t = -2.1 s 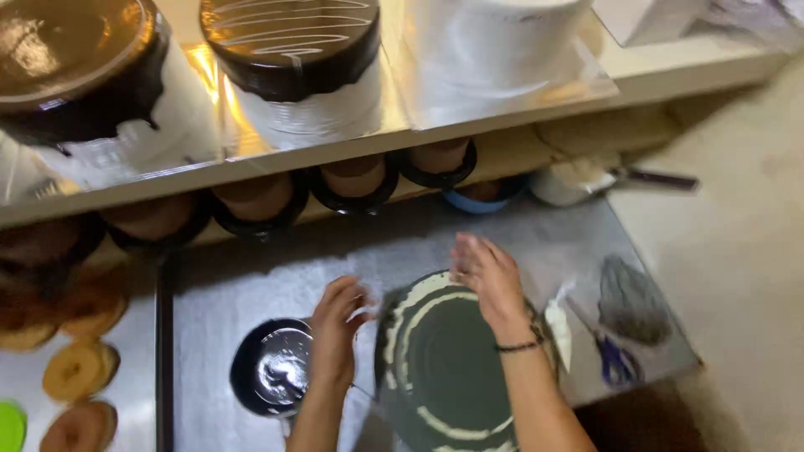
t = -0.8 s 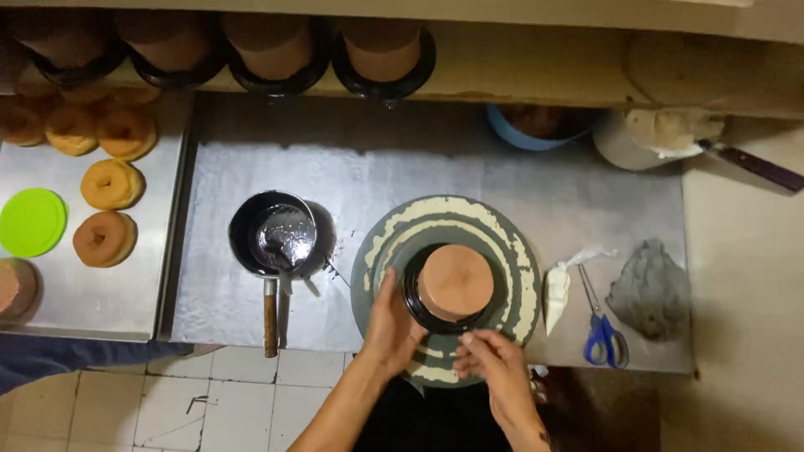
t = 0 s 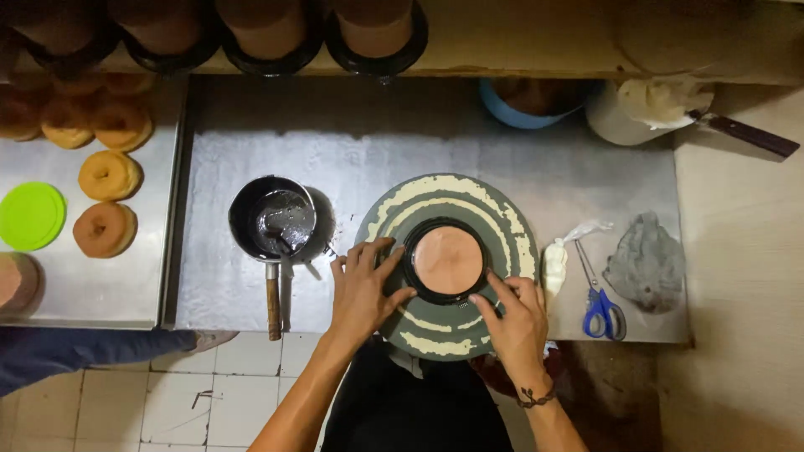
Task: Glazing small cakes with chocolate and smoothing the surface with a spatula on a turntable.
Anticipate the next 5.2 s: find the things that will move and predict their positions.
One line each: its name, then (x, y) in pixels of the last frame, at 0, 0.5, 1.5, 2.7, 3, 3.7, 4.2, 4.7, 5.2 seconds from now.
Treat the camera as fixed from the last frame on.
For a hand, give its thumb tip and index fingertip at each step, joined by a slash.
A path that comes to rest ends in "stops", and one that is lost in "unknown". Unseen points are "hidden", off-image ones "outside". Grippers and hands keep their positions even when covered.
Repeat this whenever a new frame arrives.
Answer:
small chocolate cake on black base: (446, 261) (447, 242) stops
saucepan with wooden handle: (273, 218) (273, 218) (272, 195) (402, 166) (395, 171) (387, 177) (290, 184) (265, 203) (270, 199)
metal spoon: (295, 252) (295, 252) (308, 176) (481, 257) (480, 254) (506, 232) (308, 225) stops
long metal spatula: (333, 252) (333, 252) (333, 252) (333, 252) (333, 252) (333, 252) (340, 261) (346, 268) (523, 338)
left hand: (412, 296)/(400, 249) (255, 285)/(234, 273) (253, 269)/(269, 253) (361, 260)/(376, 241) (358, 264)/(372, 243) (355, 265)/(373, 253) (271, 272)/(292, 261) (261, 254)/(275, 273) (337, 285)/(333, 270)
right hand: (472, 300)/(489, 273) (355, 307)/(360, 294) (303, 176)/(304, 167) (516, 307)/(522, 301) (518, 312)/(521, 306) (551, 286)/(548, 277) (358, 377)/(357, 352) (383, 330)/(388, 306) (525, 382)/(526, 351)

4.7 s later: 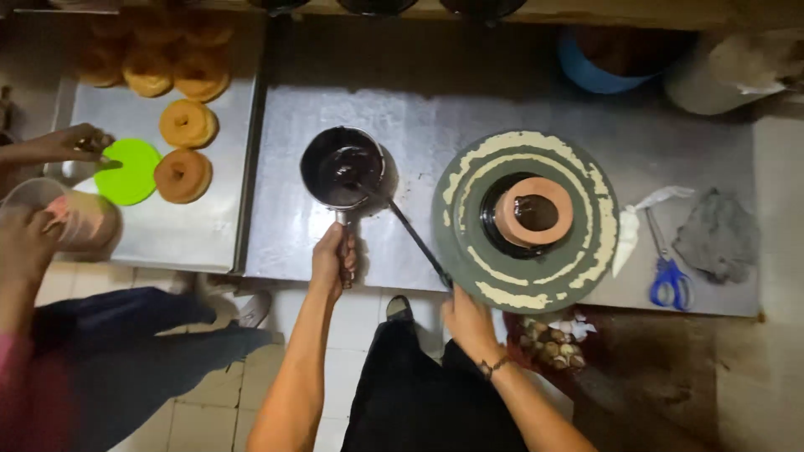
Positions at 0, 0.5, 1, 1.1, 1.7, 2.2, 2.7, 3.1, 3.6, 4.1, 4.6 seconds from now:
long metal spatula: (415, 239) (634, 292) (627, 250) (623, 258) (616, 264) (620, 266) (621, 269) (617, 267) (614, 269) (622, 274) (625, 276)
left hand: (335, 221)/(348, 240) (414, 253)/(404, 240) (464, 279)/(458, 268) (467, 275)/(465, 265) (474, 290)/(475, 283) (501, 298)/(503, 304) (492, 295)/(495, 298) (499, 296)/(499, 301) (505, 303)/(509, 304) (498, 295)/(501, 302) (490, 288)/(489, 289)
right hand: (450, 302)/(454, 279) (638, 345)/(644, 313) (684, 330)/(681, 299) (681, 332)/(677, 302) (669, 332)/(662, 303) (667, 333)/(663, 306) (664, 334)/(661, 307) (662, 334)/(657, 306) (658, 332)/(652, 306) (659, 335)/(655, 309) (656, 339)/(654, 312)

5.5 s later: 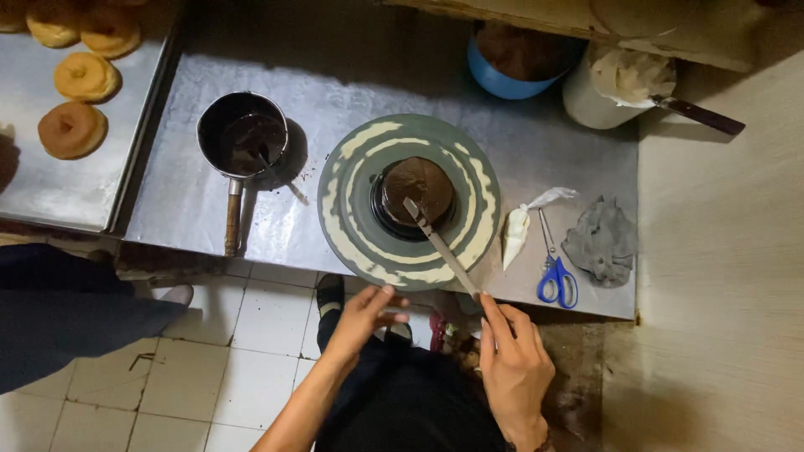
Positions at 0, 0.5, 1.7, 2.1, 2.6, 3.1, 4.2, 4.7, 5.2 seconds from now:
green turntable with worn cream rings: (410, 203) (422, 209) (419, 216) (420, 213) (415, 212) (404, 209) (408, 216) (407, 215) (416, 220)
long metal spatula: (445, 251) (441, 243) (321, 237) (311, 192) stops
white piping bag: (516, 230) (516, 230) (516, 230) (516, 230) (520, 227) (545, 234) (505, 198) (527, 234) (533, 274)
left hand: (389, 288)/(398, 297) (345, 259)/(355, 255) (261, 239)/(231, 216) (353, 262)/(353, 254) (379, 279)/(383, 279) (357, 271)/(363, 267) (363, 287)/(368, 283) (335, 250)/(341, 246) (345, 277)/(350, 263)
right hand: (485, 323)/(487, 296) (461, 316)/(463, 287) (342, 308)/(336, 271) (439, 322)/(439, 314) (511, 237)/(533, 229) (568, 230)/(557, 220) (535, 181)/(522, 190) (556, 209)/(546, 223) (550, 242)/(540, 263)

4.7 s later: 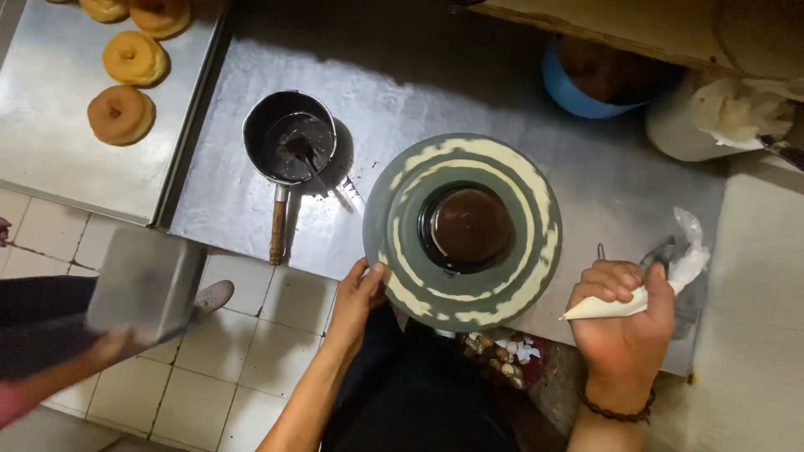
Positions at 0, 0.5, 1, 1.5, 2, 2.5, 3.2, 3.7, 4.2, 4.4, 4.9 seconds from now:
green turntable with worn cream rings: (462, 232) (466, 229) (443, 160) (482, 215) (477, 229) (463, 233) stops
small chocolate cake on black base: (469, 227) (469, 227) (469, 227) (469, 227) (469, 227) (469, 227) (540, 274) (590, 336) (542, 255) (433, 167) (328, 77)
white piping bag: (624, 301) (613, 331) (616, 329) (618, 327) (613, 330) (587, 296) hidden hidden hidden (554, 296) (554, 296)
left hand: (381, 266)/(385, 257) (384, 283)/(391, 268) (386, 232)/(389, 227) (414, 297)/(417, 288) (407, 284)/(413, 277) (428, 289)/(392, 244) (510, 318)/(493, 217) (536, 363)/(549, 262) (327, 268)/(311, 212) (262, 244)/(251, 204) (231, 224)/(226, 201)
right hand: (658, 266)/(642, 281) (634, 292)/(617, 313) (445, 146)/(447, 167) (615, 269)/(607, 290) (624, 305)/(619, 300) (576, 296)/(599, 275) (606, 279)/(550, 254) unknown

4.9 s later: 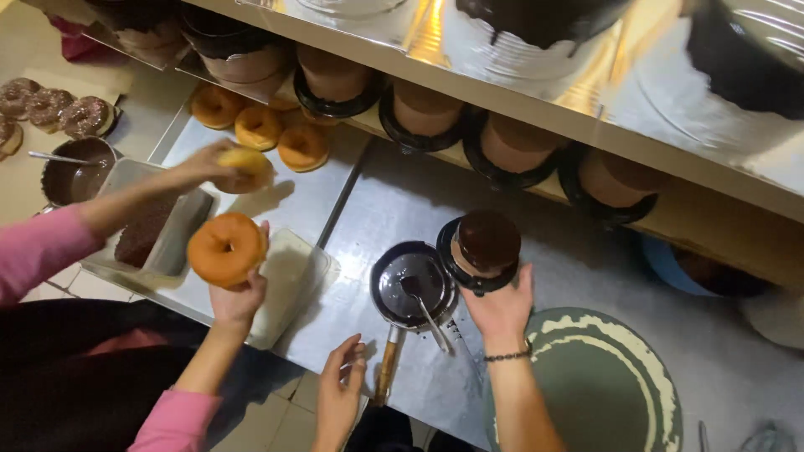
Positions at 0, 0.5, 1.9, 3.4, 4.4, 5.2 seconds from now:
small chocolate cake on black base: (484, 249) (472, 212) (480, 220) stops
small chocolate cake on black base: (613, 185) (613, 185) (632, 337) (612, 433) (619, 427) (619, 427)
saucepan with wooden handle: (412, 285) (412, 285) (412, 285) (412, 285) (444, 293) (630, 349)
metal spoon: (430, 320) (430, 320) (430, 320) (430, 320) (488, 298) (678, 416)
left hand: (360, 361)/(358, 337) (350, 343)/(345, 321) (554, 288)/(601, 294) (547, 448)/(536, 382) (417, 376)/(414, 348) outside/(565, 411)
right hand: (529, 261)/(493, 234) (502, 225)/(483, 207) (616, 386)/(615, 381) outside (523, 312)/(522, 306) (775, 449)/(745, 440)

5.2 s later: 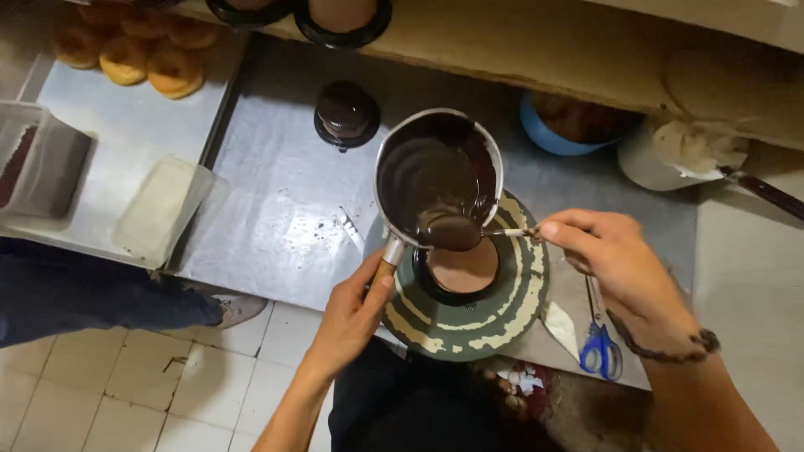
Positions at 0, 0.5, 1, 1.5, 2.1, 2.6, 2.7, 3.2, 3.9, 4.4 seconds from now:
saucepan with wooden handle: (438, 180) (438, 166) (431, 157) (433, 179) (440, 182) (425, 168) (419, 170) (416, 184) (284, 207) (282, 190)
metal spoon: (490, 232) (490, 282) (491, 270) (493, 215) (505, 236) (497, 265) (500, 260) (292, 224) stops
left hand: (390, 276)/(392, 248) (390, 263)/(390, 235) (385, 268)/(385, 237) (388, 281)/(388, 248) (395, 278)/(395, 252) (384, 271)/(389, 245) (381, 271)/(385, 244) (370, 285)/(384, 263) (263, 272)/(276, 262) (266, 252)/(280, 246)
right hand: (546, 229)/(532, 232) (526, 317)/(527, 306) (537, 322)/(538, 312) (541, 256)/(544, 250) (560, 259)/(551, 250) (543, 286)/(536, 280) (551, 282)/(542, 277) (425, 328)/(458, 282) (421, 362)/(431, 360) (391, 315)/(391, 312)

